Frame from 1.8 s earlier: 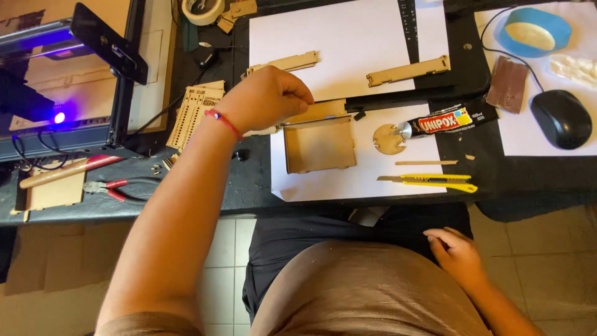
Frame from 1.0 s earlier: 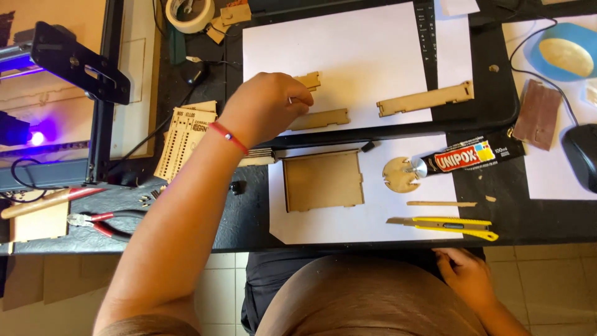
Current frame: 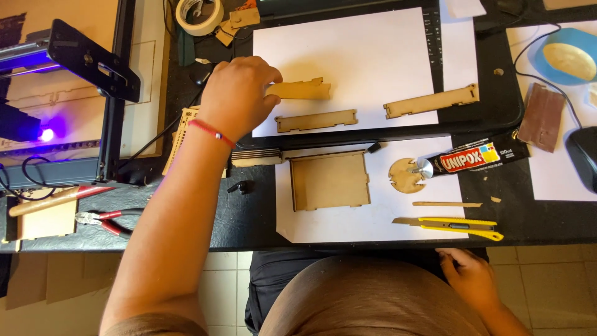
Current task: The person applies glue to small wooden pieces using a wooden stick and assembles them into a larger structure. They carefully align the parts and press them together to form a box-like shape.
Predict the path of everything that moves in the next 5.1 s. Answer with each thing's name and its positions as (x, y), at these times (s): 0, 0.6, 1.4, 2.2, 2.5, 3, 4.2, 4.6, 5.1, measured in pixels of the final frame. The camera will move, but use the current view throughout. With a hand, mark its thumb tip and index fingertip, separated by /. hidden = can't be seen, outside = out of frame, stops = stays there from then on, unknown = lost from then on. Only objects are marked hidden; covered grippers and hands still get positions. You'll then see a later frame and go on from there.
wooden strip with ring and slot: (291, 90) (341, 233) (340, 230) (303, 226) (303, 226) (303, 226) (303, 226) (346, 230) (326, 255)
thin wooden glue stick: (447, 204) (447, 204) (447, 204) (447, 204) (439, 201) (437, 187) (434, 178) (456, 175) (474, 218)
left hand: (275, 98)/(276, 84) (319, 239)/(321, 228) (365, 264)/(371, 252) (374, 242)/(377, 231) (389, 235)/(395, 203) (409, 238)/(409, 191) (397, 235)/(405, 195) (337, 253)/(344, 227) (308, 248)/(331, 253)
right hand: (445, 257)/(439, 249) (383, 251)/(384, 239) (460, 183)/(456, 151) (454, 189)/(448, 163) (444, 205)/(443, 202) (448, 196)/(449, 197) (445, 185)/(446, 183) (466, 185)/(470, 184) (478, 228)/(487, 226)

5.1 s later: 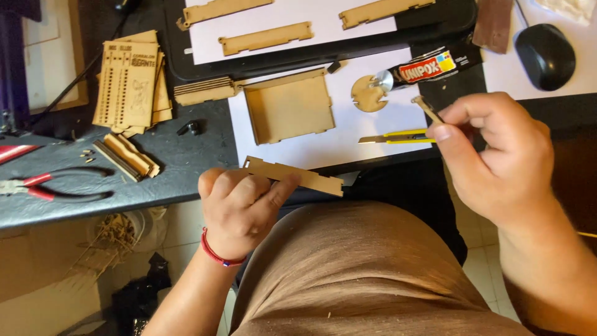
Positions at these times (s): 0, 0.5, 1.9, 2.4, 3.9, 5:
wooden strip with ring and slot: (293, 176) (307, 238) (319, 228) (318, 222) (322, 225) (328, 231)
thin wooden glue stick: (436, 116) (372, 234) (362, 232) (359, 244) (363, 234) (369, 227)
left hand: (273, 174)/(298, 175) (309, 248)/(301, 233) (314, 230)/(311, 210) (314, 224)/(309, 205) (318, 228)/(313, 208) (323, 231)/(319, 214)
right hand: (440, 123)/(448, 119) (386, 230)/(388, 232) (372, 230)/(375, 232) (367, 239)/(373, 245) (372, 233)/(375, 235) (381, 218)/(383, 222)

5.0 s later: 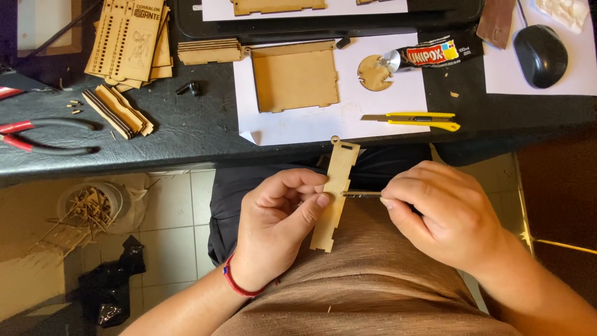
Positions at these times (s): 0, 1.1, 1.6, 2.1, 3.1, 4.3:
wooden strip with ring and slot: (334, 195) (339, 201) (340, 204) (340, 209) (343, 223) (345, 218)
thin wooden glue stick: (375, 194) (399, 178) (399, 168) (398, 187) (383, 210) (388, 198)
left hand: (327, 199)/(323, 182) (330, 207)/(330, 198) (332, 210)/(330, 201) (332, 211)/(332, 201) (335, 218)/(337, 205) (335, 216)/(337, 202)
right hand: (387, 188)/(390, 190) (412, 176)/(417, 178) (415, 171)/(419, 173) (416, 182)/(421, 178) (387, 213)/(381, 210) (399, 200)/(393, 196)

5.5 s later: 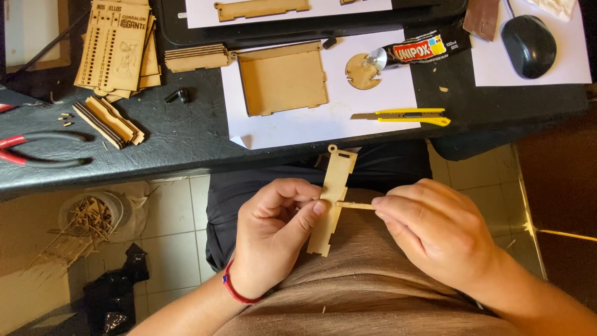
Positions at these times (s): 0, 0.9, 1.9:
wooden strip with ring and slot: (331, 201) (330, 199) (325, 183)
thin wooden glue stick: (368, 206) (359, 228) (353, 235)
left hand: (322, 205)/(318, 198) (321, 202)/(315, 194) (316, 187)/(311, 179)
right hand: (378, 211)/(377, 204) (370, 227)/(367, 222) (367, 235)/(360, 229)

